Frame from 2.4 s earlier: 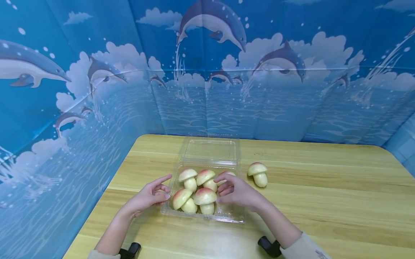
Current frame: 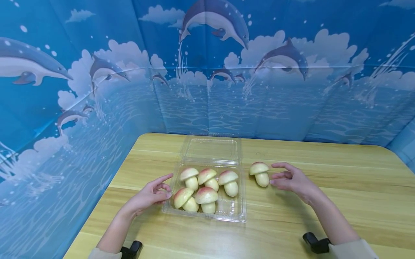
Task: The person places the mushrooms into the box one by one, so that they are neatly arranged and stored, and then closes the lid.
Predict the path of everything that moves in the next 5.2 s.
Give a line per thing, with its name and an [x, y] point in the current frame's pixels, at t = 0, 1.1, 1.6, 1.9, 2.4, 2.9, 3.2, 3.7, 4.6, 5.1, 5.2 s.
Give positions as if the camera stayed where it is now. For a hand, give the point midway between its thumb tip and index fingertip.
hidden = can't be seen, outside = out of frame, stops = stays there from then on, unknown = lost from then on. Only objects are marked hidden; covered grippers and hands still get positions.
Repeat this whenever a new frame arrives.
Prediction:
cream mushroom with pink cap: [260, 173] [259, 175] [259, 175] [259, 175] [259, 177] [258, 179] [255, 180] [250, 183] [238, 188] [230, 192] [229, 194]
right hand: [277, 172] [269, 171] [267, 170] [266, 171] [266, 172] [266, 175] [264, 177] [259, 178] [245, 183] [238, 189] [237, 190]

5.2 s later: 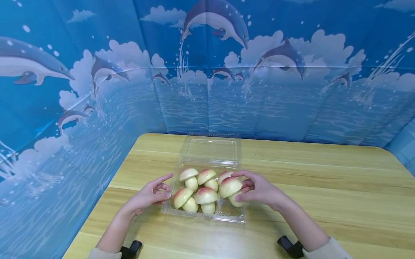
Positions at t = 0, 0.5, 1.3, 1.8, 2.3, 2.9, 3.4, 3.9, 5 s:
cream mushroom with pink cap: [232, 191] [227, 195] [227, 195] [228, 199] stops
right hand: [240, 187] [234, 192] [233, 194] [232, 195] [232, 196] [232, 195] [235, 196] [236, 197] [238, 197]

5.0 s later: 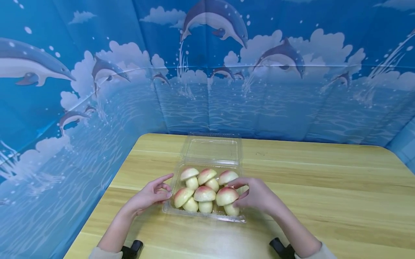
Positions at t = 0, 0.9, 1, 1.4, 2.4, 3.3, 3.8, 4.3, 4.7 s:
clear plastic hinged box lid: [212, 148] [212, 148] [212, 148] [212, 148] [212, 148] [213, 137] [212, 136] [209, 146] [208, 161]
right hand: [237, 196] [253, 174] [254, 172] [255, 167] [248, 156] [247, 152] [249, 157] [249, 162] [252, 166]

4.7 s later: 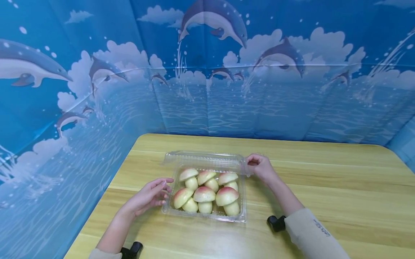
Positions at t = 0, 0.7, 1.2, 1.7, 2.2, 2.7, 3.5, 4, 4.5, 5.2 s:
clear plastic hinged box lid: [207, 162] [204, 179] [204, 180] [205, 182] [205, 185] [206, 187] stops
left hand: [177, 182] [174, 178] [175, 180] [175, 181] [174, 181] [175, 185] [175, 194] [175, 197] stops
right hand: [251, 166] [249, 169] [249, 170] [249, 171] [252, 173] [251, 179] [252, 192] [251, 202] [248, 215] [248, 218]

